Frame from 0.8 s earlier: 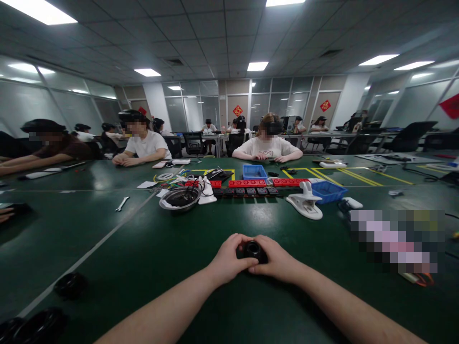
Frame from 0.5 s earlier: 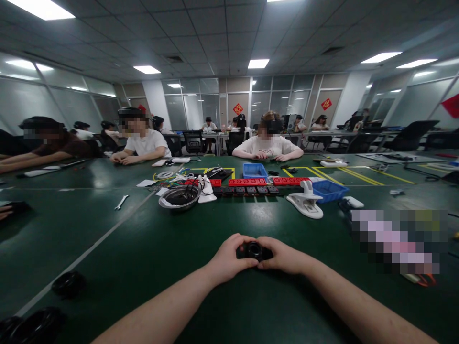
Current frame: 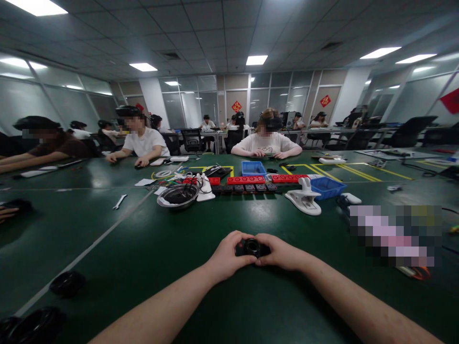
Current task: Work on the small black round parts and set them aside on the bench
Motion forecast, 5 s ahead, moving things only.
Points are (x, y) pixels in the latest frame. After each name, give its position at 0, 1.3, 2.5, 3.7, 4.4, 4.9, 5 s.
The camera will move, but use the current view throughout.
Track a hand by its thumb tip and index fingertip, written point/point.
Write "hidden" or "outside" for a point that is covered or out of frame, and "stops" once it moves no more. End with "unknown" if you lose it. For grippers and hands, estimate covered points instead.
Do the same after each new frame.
left hand: (255, 260)/(256, 240) (254, 260)/(255, 241) (253, 253)/(245, 238) (251, 257)/(252, 240) (253, 249)/(242, 236) (250, 251)/(244, 235) (251, 252)/(244, 236)
right hand: (257, 264)/(251, 250) (254, 270)/(248, 247) (248, 255)/(256, 248) (257, 263)/(251, 251) (244, 258)/(255, 247) (247, 264)/(252, 246) (247, 264)/(251, 246)

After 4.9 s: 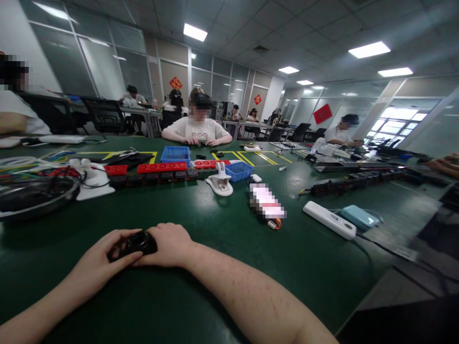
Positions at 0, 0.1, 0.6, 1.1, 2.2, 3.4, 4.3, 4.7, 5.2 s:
left hand: (139, 250)/(139, 232) (139, 250)/(139, 233) (138, 250)/(142, 230) (136, 255)/(141, 233) stops
right hand: (127, 267)/(147, 242) (126, 267)/(146, 242) (136, 262)/(143, 244) (140, 260)/(142, 247) (135, 264)/(141, 238) (145, 263)/(149, 247) (143, 264)/(138, 246) (144, 260)/(139, 248) (142, 261)/(144, 248)

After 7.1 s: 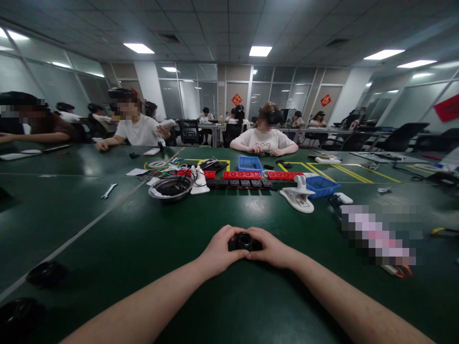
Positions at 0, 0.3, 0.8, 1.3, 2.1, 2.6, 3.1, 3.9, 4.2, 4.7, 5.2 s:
right hand: (246, 257)/(241, 242) (242, 254)/(248, 244) (243, 262)/(240, 227) (251, 256)/(242, 243) (247, 257)/(245, 245) (240, 252)/(248, 242) (248, 259)/(243, 242) (245, 259)/(247, 245) (242, 252)/(248, 243) (250, 261)/(242, 244) (249, 261)/(242, 245)

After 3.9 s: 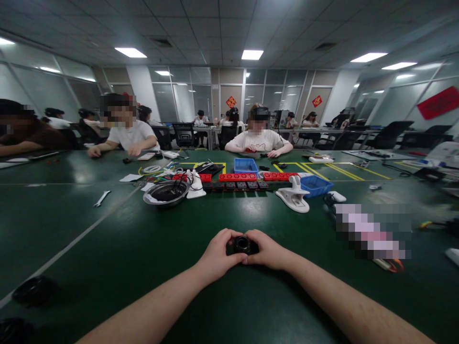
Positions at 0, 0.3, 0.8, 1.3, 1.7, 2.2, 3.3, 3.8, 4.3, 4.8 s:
right hand: (243, 263)/(245, 248) (240, 255)/(245, 245) (248, 264)/(239, 247) (247, 264)/(240, 248) (247, 264)/(241, 248) (240, 252)/(245, 243) (246, 258)/(236, 243) (244, 260)/(241, 245) (239, 262)/(237, 239) (249, 259)/(240, 247)

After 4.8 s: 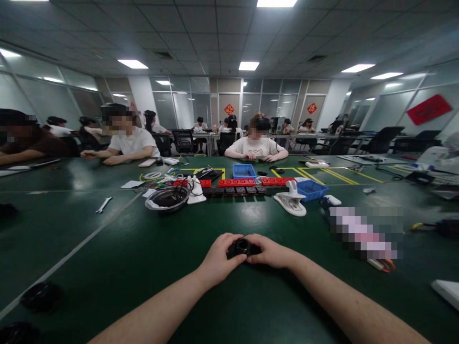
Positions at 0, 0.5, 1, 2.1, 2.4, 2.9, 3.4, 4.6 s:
right hand: (248, 261)/(240, 250) (247, 262)/(240, 249) (241, 260)/(245, 248) (246, 261)/(239, 249) (245, 260)/(240, 248) (242, 264)/(245, 249) (241, 266)/(236, 241) (245, 264)/(242, 248)

